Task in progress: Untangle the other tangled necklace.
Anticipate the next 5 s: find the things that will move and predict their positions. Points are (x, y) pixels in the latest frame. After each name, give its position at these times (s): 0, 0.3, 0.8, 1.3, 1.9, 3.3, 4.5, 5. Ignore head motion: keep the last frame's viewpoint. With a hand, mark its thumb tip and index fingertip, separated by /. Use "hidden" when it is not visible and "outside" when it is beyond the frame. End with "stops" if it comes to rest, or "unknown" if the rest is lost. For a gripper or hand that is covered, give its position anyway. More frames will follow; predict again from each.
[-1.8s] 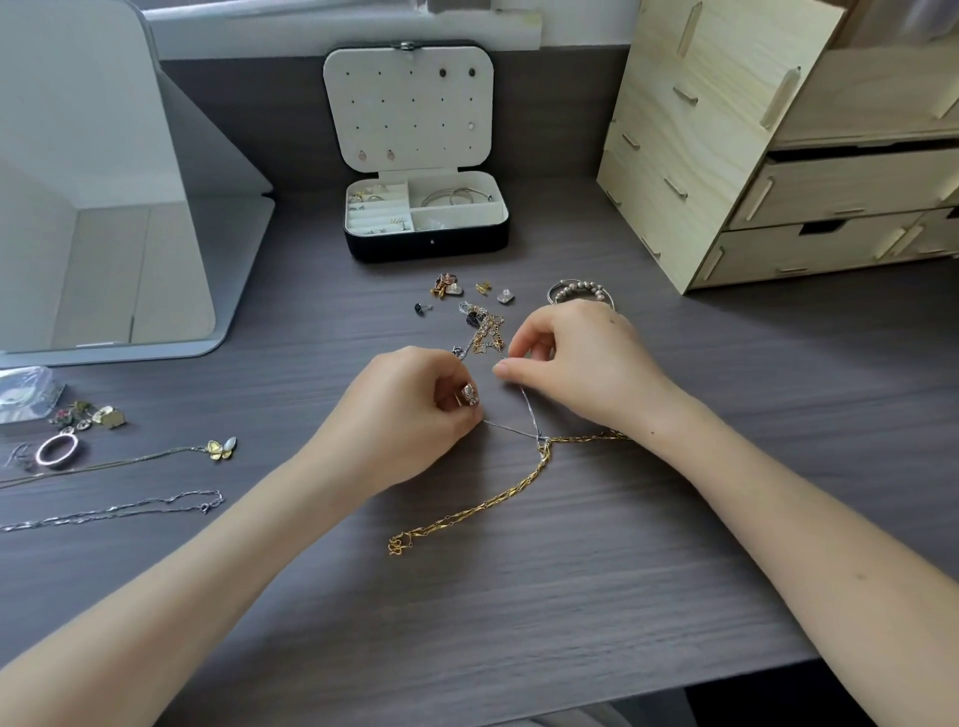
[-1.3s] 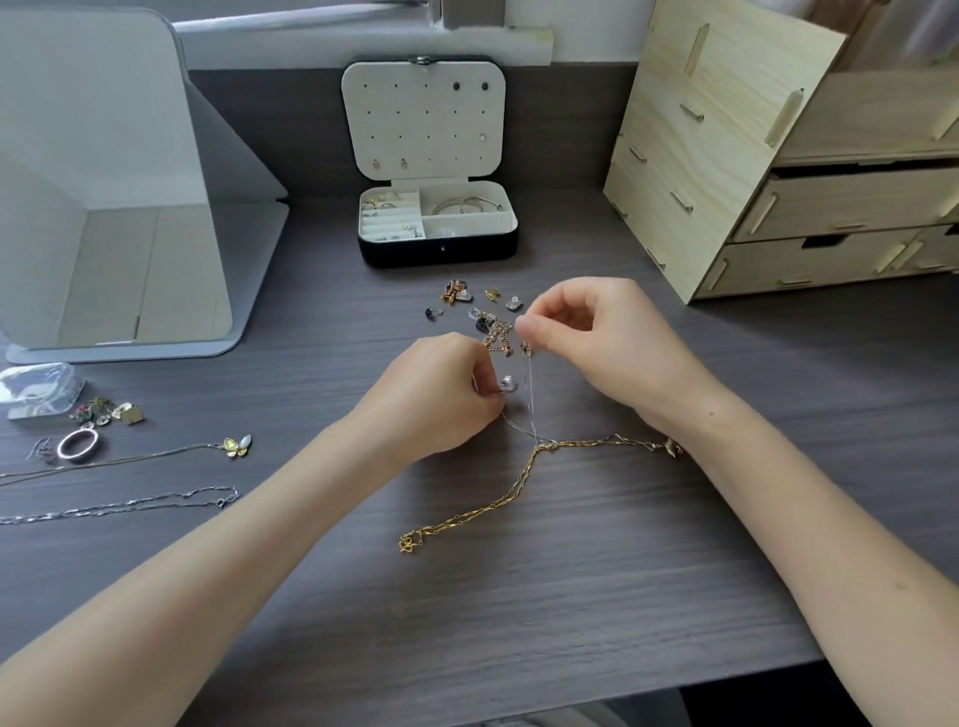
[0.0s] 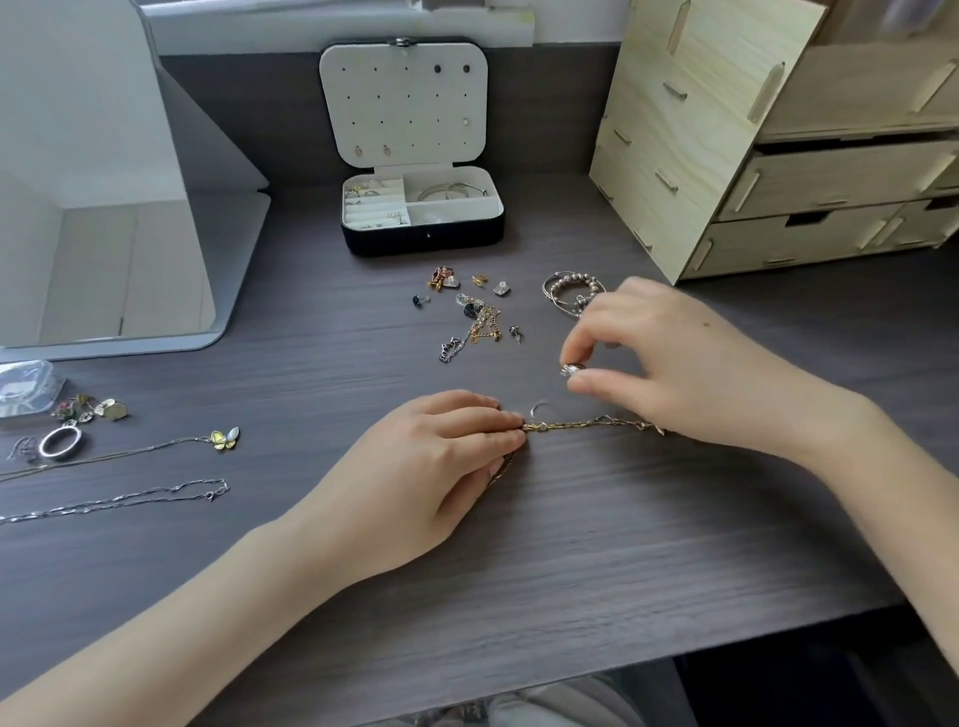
thin silver necklace with round pendant: (548, 396) (619, 462) (609, 469) (605, 468) (579, 466) (564, 450) (504, 450) (506, 443)
gold chain necklace with gold pendant: (547, 426) (547, 428) (554, 430) (559, 419) (552, 484) (554, 471) (516, 461) (522, 451)
left hand: (499, 455)/(520, 443) (496, 457)/(520, 442) (496, 461)/(520, 447) (493, 460)/(521, 449) (490, 470)/(516, 462) (511, 473)/(529, 467) (509, 476)/(527, 475) (513, 478)/(528, 480)
right hand: (557, 377)/(561, 371) (654, 486)/(653, 480) (636, 423)/(646, 415) (615, 385)/(635, 384) (621, 542)/(637, 528) (601, 488)/(623, 494) (507, 441)/(525, 452) (518, 423)/(536, 442)

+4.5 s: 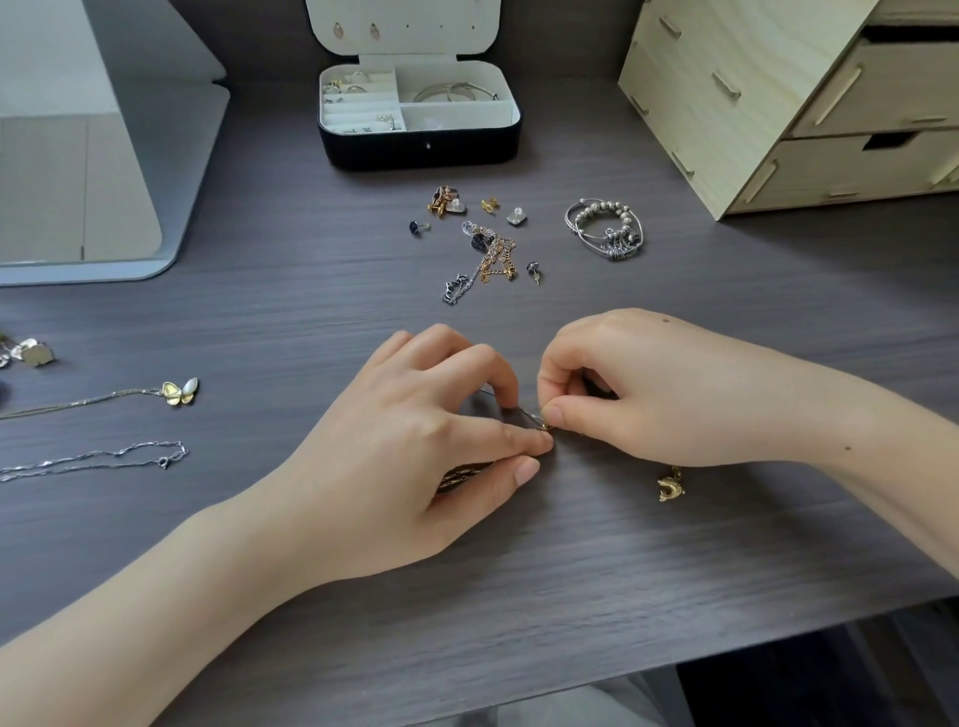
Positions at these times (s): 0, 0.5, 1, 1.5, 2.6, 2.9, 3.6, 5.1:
thin silver necklace with round pendant: (524, 414) (527, 406) (560, 391) (568, 393) (567, 368) (560, 377) (554, 362) (562, 404)
gold chain necklace with gold pendant: (542, 429) (550, 418) (568, 406) (593, 412) (571, 381) (565, 388) (572, 406) (609, 435)
left hand: (533, 446)/(550, 442) (538, 449)/(551, 448) (585, 396)/(577, 389) (567, 402)/(563, 411) (580, 391)/(575, 389) (546, 382)/(556, 392) (546, 343)/(540, 345) (563, 415)/(548, 432)
right hand: (527, 402)/(550, 416) (540, 381)/(564, 405) (549, 370)/(563, 398) (564, 363)/(578, 388) (561, 352)/(543, 339) (556, 357)/(530, 358) (556, 372)/(540, 371) (564, 392)/(556, 410)

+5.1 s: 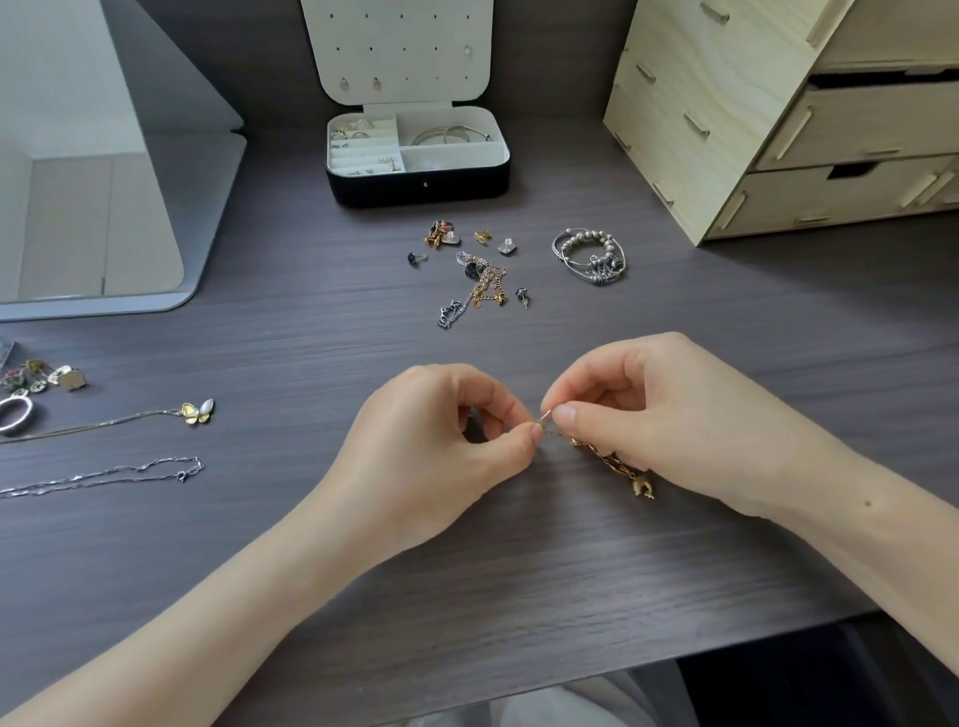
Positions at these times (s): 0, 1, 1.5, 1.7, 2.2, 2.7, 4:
thin silver necklace with round pendant: (544, 418) (546, 435) (577, 372) (581, 369) (603, 381) (603, 369) (602, 404)
gold chain necklace with gold pendant: (587, 447) (538, 443) (547, 426) (529, 414) (533, 420) (513, 395) (532, 432)
left hand: (545, 428)/(531, 444) (496, 431)/(479, 430) (466, 441)/(447, 437) (435, 418)/(416, 408) (476, 390)/(473, 388) (439, 363)/(430, 387) (521, 379)/(544, 371)
right hand: (546, 407)/(538, 424) (553, 418)/(558, 438) (602, 344)/(609, 366) (621, 344)/(625, 356) (678, 298)/(691, 315) (686, 331)/(687, 345) (687, 287)/(678, 293)

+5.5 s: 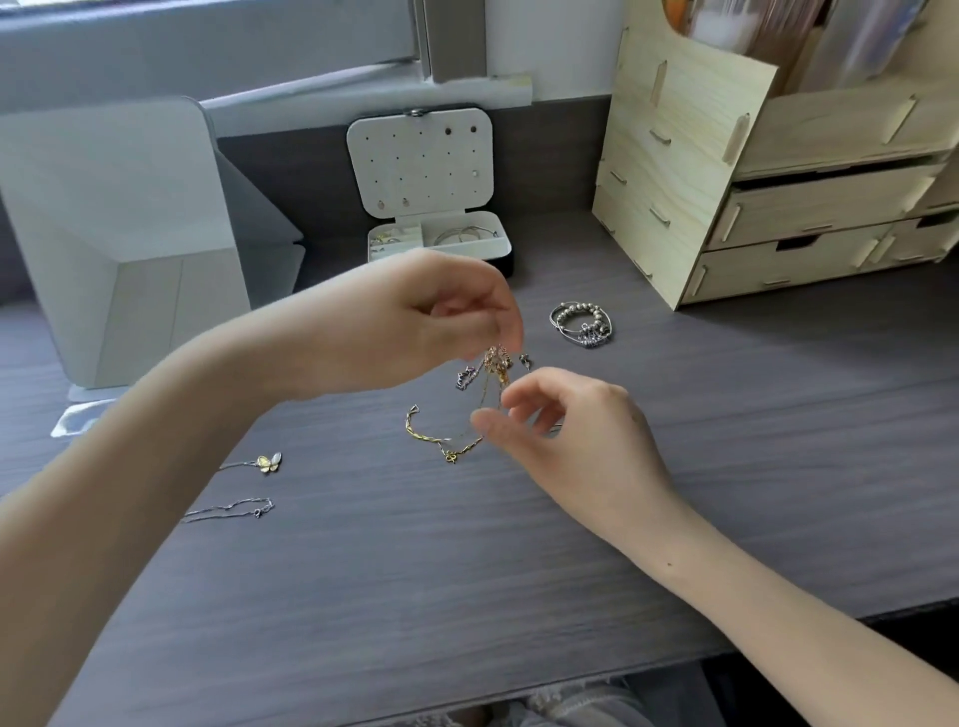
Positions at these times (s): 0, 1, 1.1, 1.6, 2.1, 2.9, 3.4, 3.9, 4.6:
thin silver necklace with round pendant: (487, 382) (468, 456) (471, 464) (424, 401) (433, 258) (295, 414) (232, 450) (136, 572) (112, 566)
gold chain necklace with gold pendant: (465, 444) (501, 476) (505, 478) (522, 470) (515, 477) (515, 477) (515, 477) (515, 477) (527, 476)
left hand: (528, 326)/(528, 357) (447, 356)/(455, 403) (448, 347)/(449, 395) (436, 207)/(425, 276) outside (181, 396)/(180, 413) (101, 427)/(102, 455) (13, 555)/outside (468, 438)/(459, 417)
right hand: (467, 411)/(496, 407) (532, 406)/(551, 467) (553, 411)/(572, 460) (565, 443)/(589, 475) (458, 413)/(425, 411) (446, 411)/(431, 399) (407, 432)/(403, 443) (310, 530)/(328, 524) (582, 462)/(600, 438)

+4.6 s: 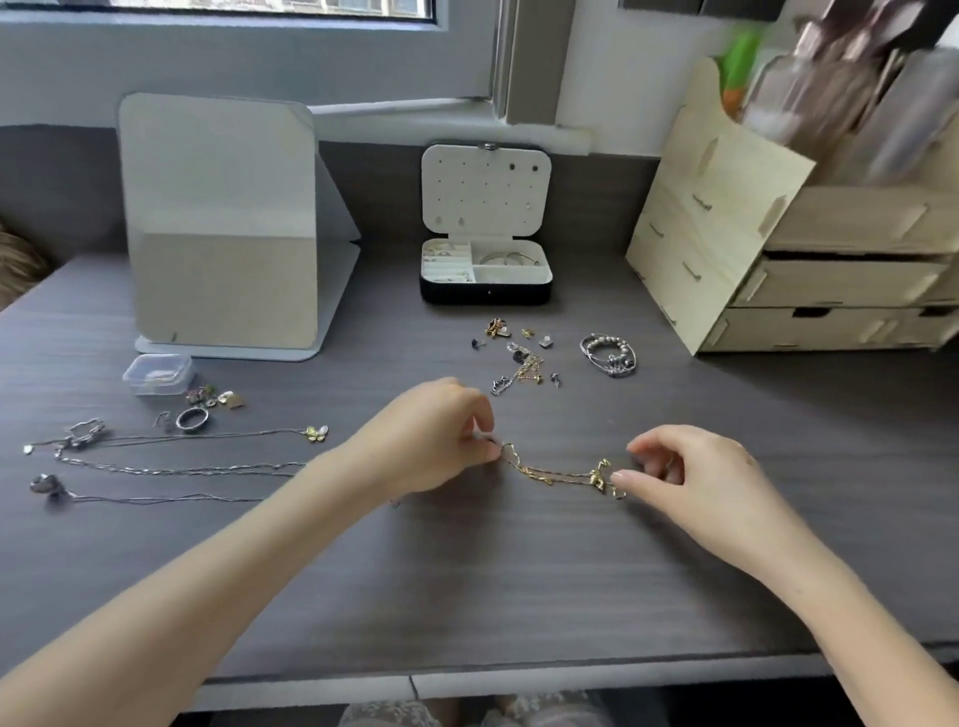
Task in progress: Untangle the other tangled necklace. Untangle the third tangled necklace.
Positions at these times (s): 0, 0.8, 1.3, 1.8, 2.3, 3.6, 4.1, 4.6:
gold chain necklace with gold pendant: (557, 477) (557, 475) (580, 264) (394, 394) (364, 387) (378, 382) stops
tangled rose-gold and silver chains with black pendant: (521, 367) (521, 367) (521, 367) (521, 367) (521, 367) (548, 375) (556, 474) (534, 482)
left hand: (501, 439)/(494, 419) (506, 425)/(520, 422) (547, 374)/(559, 396) (294, 360)/(291, 379) (265, 351)/(261, 354) (539, 378)/(533, 386) (538, 497)/(545, 504) (507, 434)/(514, 433)
right hand: (603, 475)/(620, 456) (598, 451)/(606, 477) (664, 147)/(647, 166) (495, 384)/(481, 401) (475, 393)/(466, 395) (578, 355)/(573, 360) (555, 402)/(550, 406) (533, 439)/(548, 443)

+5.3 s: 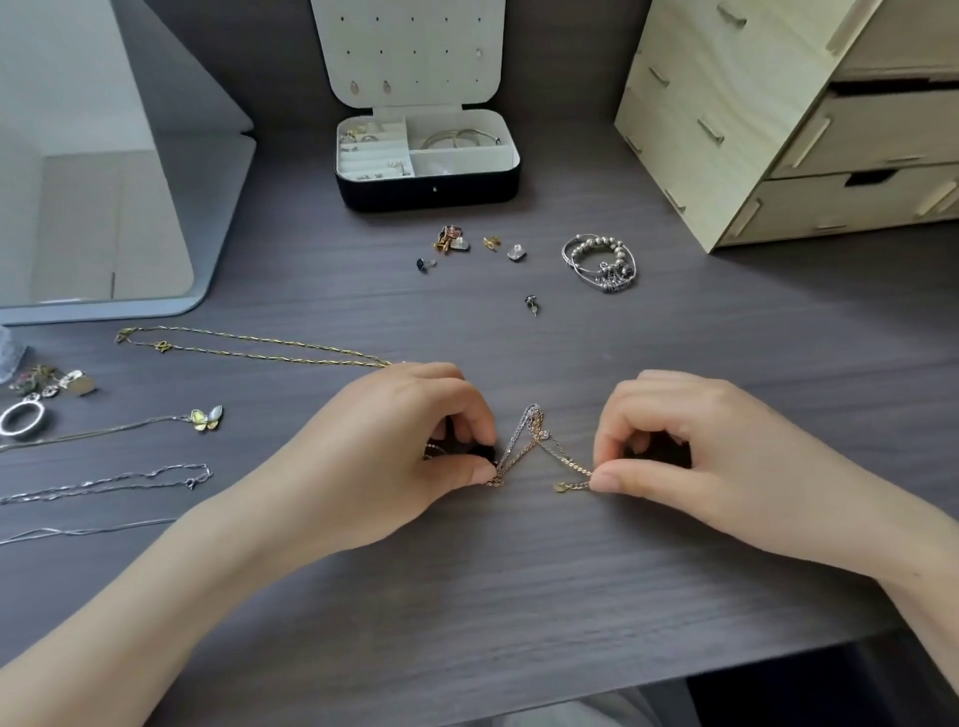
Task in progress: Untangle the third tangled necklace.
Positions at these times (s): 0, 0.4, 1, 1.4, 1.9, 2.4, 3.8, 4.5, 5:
tangled rose-gold and silver chains with black pendant: (532, 442) (561, 464) (541, 428) (563, 423) (612, 435) (620, 421) (617, 448) (621, 482) (616, 477)
left hand: (501, 468)/(500, 452) (493, 435)/(487, 435) (477, 290)/(474, 286) (472, 328)/(485, 310) (566, 433)/(566, 440) (588, 422)/(560, 417) (573, 407)/(583, 441) (564, 397)/(567, 430) (569, 408)/(567, 423)
right hand: (589, 486)/(612, 487) (676, 465)/(681, 464) (687, 391)/(702, 408) (702, 390)/(714, 413) (613, 453)/(634, 434) (621, 401)/(636, 421) (642, 442)/(659, 447) (663, 488)/(671, 506) (554, 423)/(573, 442)

